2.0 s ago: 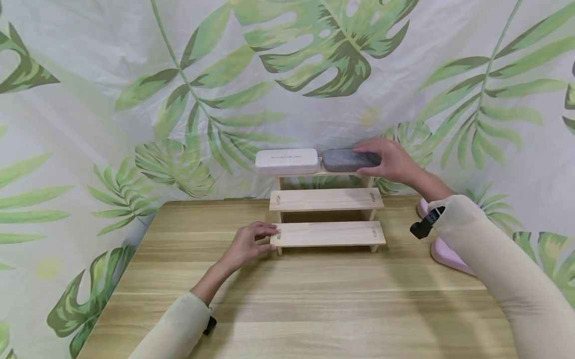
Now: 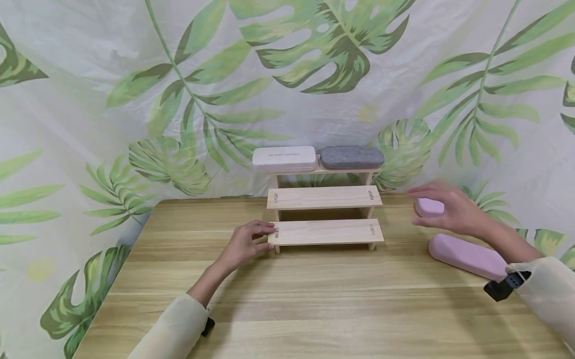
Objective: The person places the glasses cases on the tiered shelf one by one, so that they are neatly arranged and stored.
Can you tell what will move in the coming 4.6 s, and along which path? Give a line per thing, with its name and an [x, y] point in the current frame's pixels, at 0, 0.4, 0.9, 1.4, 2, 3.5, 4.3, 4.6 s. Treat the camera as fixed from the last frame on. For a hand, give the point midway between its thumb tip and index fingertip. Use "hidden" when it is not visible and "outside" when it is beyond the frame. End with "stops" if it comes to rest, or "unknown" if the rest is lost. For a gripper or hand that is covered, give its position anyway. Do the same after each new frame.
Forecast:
pink glasses case: [468, 256] [468, 256] [468, 256] [468, 256] [468, 256] [466, 256] [462, 248] [463, 246]
right hand: [400, 209] [408, 221] [416, 231] [429, 242] [438, 247] [445, 252] [444, 245] [445, 243]

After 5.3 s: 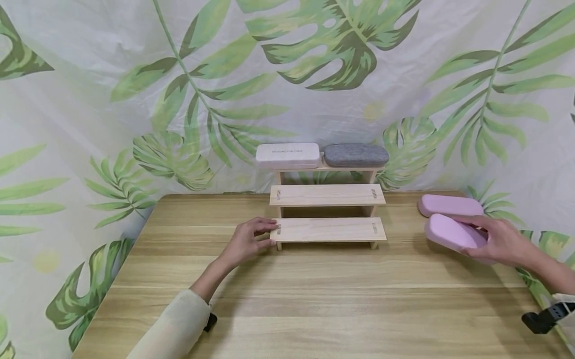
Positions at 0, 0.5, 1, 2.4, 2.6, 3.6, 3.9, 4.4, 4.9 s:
pink glasses case: [462, 237] [458, 231] [452, 226] [434, 216] [431, 216] [415, 211] [409, 209] [400, 210] [392, 209]
right hand: [445, 235] [443, 230] [437, 227] [420, 217] [417, 217] [401, 211] [397, 210] [387, 210] [378, 208]

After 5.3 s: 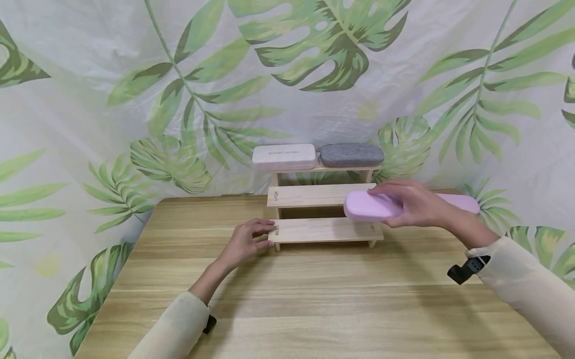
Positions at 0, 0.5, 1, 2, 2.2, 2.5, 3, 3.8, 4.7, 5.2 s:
pink glasses case: [378, 206] [367, 204] [353, 198] [323, 193] [318, 192] [311, 192] [304, 192] [292, 192] [285, 193] [284, 193]
right hand: [365, 207] [353, 205] [338, 199] [310, 192] [305, 192] [298, 192] [290, 193] [279, 193] [274, 193] [271, 193]

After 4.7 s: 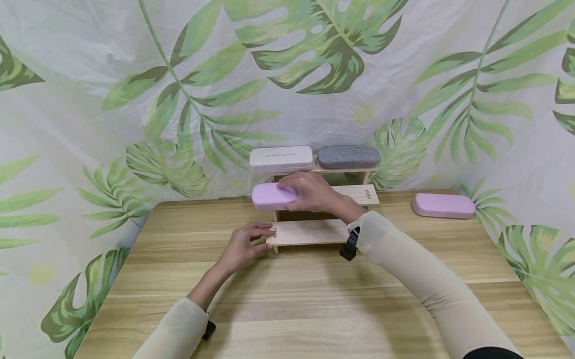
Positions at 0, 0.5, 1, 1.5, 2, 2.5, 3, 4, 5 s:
right hand: [271, 195] [269, 195] [270, 198] [274, 198] [275, 195] [282, 198] [296, 203] [332, 212] [367, 208]

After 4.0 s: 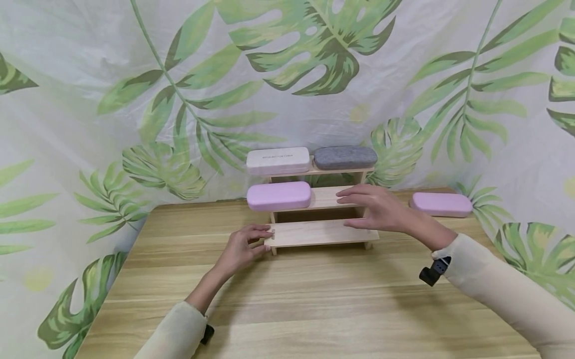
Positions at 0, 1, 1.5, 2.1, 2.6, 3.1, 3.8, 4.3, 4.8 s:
right hand: [330, 213] [364, 209] [382, 206] [395, 206] [401, 206] [408, 205] [416, 204] stops

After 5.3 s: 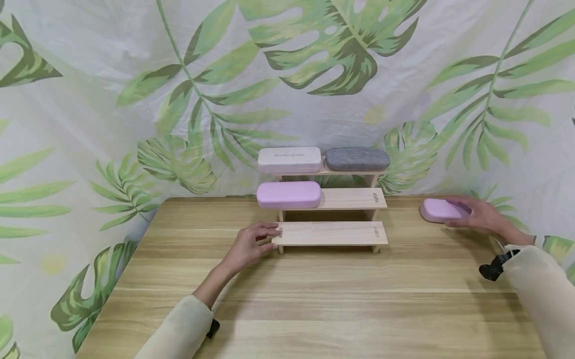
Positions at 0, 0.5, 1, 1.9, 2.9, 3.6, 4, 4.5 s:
pink glasses case: [451, 210] [452, 214] [451, 215] [448, 216] [448, 210] [446, 205] [443, 202] [438, 201]
right hand: [433, 211] [433, 214] [435, 215] [432, 216] [432, 209] [430, 204] [428, 203] [424, 201]

